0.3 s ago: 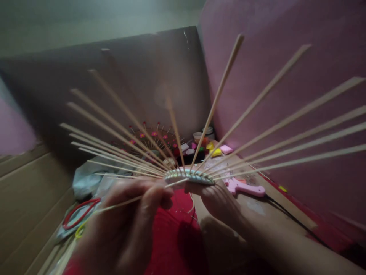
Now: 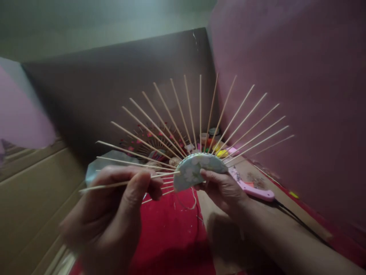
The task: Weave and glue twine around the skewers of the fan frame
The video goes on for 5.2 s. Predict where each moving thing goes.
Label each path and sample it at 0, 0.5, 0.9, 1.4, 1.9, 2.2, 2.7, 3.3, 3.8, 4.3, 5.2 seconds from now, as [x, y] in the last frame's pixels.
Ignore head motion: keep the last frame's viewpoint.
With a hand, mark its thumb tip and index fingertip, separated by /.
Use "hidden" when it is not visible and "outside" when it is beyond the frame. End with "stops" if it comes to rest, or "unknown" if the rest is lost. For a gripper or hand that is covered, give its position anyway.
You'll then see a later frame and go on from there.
semicircular fan frame with skewers: [200, 168] [194, 167] [194, 171] [194, 173] [195, 172] [194, 172] [192, 161] [190, 167] [190, 167] [185, 173] [183, 179]
short loose wooden skewer: [129, 183] [125, 195] [141, 210] [149, 213] [149, 217] [151, 217] [166, 202] [146, 199] [154, 214] [156, 201] [156, 205]
left hand: [145, 176]/[148, 178] [139, 192]/[140, 190] [151, 207]/[154, 204] [158, 211]/[160, 205] [156, 215]/[160, 210] [160, 215]/[163, 211] [164, 204]/[167, 206] [146, 208]/[145, 213] [157, 218]/[168, 221] [164, 198]/[167, 203] [168, 203]/[171, 204]
right hand: [200, 171]/[199, 161] [194, 169]/[196, 163] [194, 176]/[196, 163] [195, 179]/[196, 164] [195, 179]/[197, 163] [194, 179]/[197, 162] [194, 165]/[196, 151] [191, 172]/[192, 158] [192, 172]/[191, 160] [186, 180]/[187, 165] [186, 182]/[185, 172]

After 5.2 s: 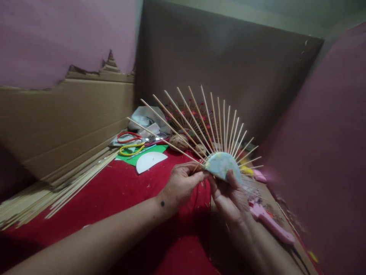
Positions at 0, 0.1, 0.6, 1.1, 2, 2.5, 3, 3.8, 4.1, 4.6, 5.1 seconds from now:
short loose wooden skewer: [197, 168] [197, 168] [196, 160] [175, 165] [197, 170] [198, 172] [199, 172] [199, 173] [201, 172] stops
left hand: [210, 173]/[211, 176] [211, 173]/[210, 176] [200, 165]/[200, 175] [183, 169]/[193, 168] [197, 177]/[202, 168] [197, 177]/[203, 170] [197, 177]/[204, 172] [192, 182]/[204, 178] [191, 186]/[204, 178] [194, 189]/[209, 174] [197, 187]/[207, 177]
right hand: [229, 168]/[225, 161] [229, 168]/[225, 160] [237, 165]/[232, 157] [236, 166]/[231, 158] [234, 167]/[232, 159] [234, 165]/[231, 157] [234, 165]/[231, 157] [232, 166]/[229, 159] [232, 166]/[230, 159] stops

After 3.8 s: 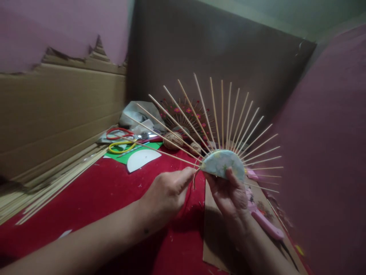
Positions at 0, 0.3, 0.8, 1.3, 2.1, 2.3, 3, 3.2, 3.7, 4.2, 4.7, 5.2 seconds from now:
semicircular fan frame with skewers: [223, 163] [223, 163] [223, 163] [223, 163] [223, 163] [223, 163] [219, 164] [219, 161] [215, 151] [214, 152] [213, 151] [209, 151]
short loose wooden skewer: [194, 173] [196, 172] [197, 173] [198, 172] [197, 173] [196, 173] [194, 169] [192, 169] [168, 169] [166, 166] [169, 165] hidden
left hand: [187, 182]/[199, 177] [186, 186]/[199, 177] [189, 188]/[204, 173] [192, 187]/[203, 176] [195, 183]/[201, 176] [195, 181]/[199, 179] [193, 180]/[197, 181] [190, 175]/[193, 175] [166, 170]/[164, 175] [163, 167]/[162, 171] [165, 168]/[168, 167] [166, 168]/[170, 162]
right hand: [227, 165]/[224, 158] [228, 165]/[226, 158] [229, 165]/[226, 159] [229, 165]/[228, 158] [231, 167]/[227, 159] [229, 167]/[226, 159] [222, 165]/[221, 158] [220, 161]/[221, 154] [220, 151]/[218, 145] [219, 151]/[217, 145] [217, 151]/[214, 146] [214, 151]/[209, 147]

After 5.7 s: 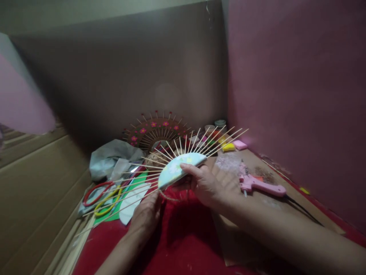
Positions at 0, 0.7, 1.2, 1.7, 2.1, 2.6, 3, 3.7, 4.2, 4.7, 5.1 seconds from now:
semicircular fan frame with skewers: [181, 167] [181, 166] [180, 167] [174, 170] [173, 169] [177, 172] [176, 175] [192, 151] [203, 158] [203, 161] [202, 168]
short loose wooden skewer: hidden hidden hidden hidden hidden hidden hidden [147, 211] [151, 212] [159, 213] [163, 162]
left hand: [162, 199]/[162, 188] [157, 197]/[163, 190] [161, 183]/[164, 186] unknown
right hand: [181, 165]/[177, 164] [181, 163]/[178, 163] [178, 168]/[178, 166] [180, 165]/[179, 172] [186, 166]/[183, 161] [189, 168]/[188, 164] [188, 173]/[186, 161] [199, 150]/[204, 139] [211, 155]/[212, 145] [210, 164]/[213, 152] [206, 176]/[204, 156]

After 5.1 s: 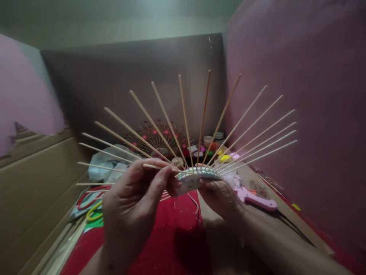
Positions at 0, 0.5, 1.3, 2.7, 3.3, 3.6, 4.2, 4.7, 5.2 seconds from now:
short loose wooden skewer: [163, 169] [167, 172] [168, 175] [163, 183] [169, 181] [171, 181] [169, 178] [166, 177] [170, 178]
left hand: [169, 170]/[172, 170] [173, 175]/[176, 173] [174, 173]/[175, 175] [172, 182]/[175, 179] [177, 180]/[178, 179] [179, 183]/[179, 181] [175, 178]/[176, 178] [174, 177]/[173, 176] [180, 181]/[179, 178]
right hand: [201, 185]/[200, 166] [199, 187]/[197, 167] [199, 188]/[196, 174] [201, 191]/[196, 175] [200, 193]/[194, 177] [200, 193]/[193, 181] [201, 185]/[197, 174] stops

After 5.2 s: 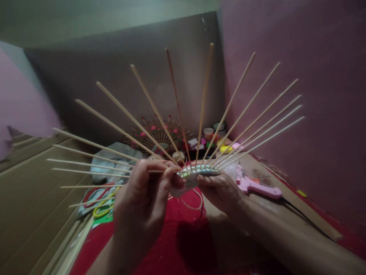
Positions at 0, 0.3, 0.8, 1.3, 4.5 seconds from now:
semicircular fan frame with skewers: [194, 174] [194, 174] [200, 159] [200, 160] [184, 168]
short loose wooden skewer: [164, 171] [162, 171] [171, 208] hidden [145, 229]
left hand: [175, 173]/[174, 170] [171, 172]/[173, 171] [177, 195]/[178, 213] [182, 200]/[180, 180] unknown
right hand: [197, 178]/[194, 166] [198, 178]/[194, 168] [214, 153]/[213, 146] [213, 153]/[209, 148] [180, 166]/[179, 161]

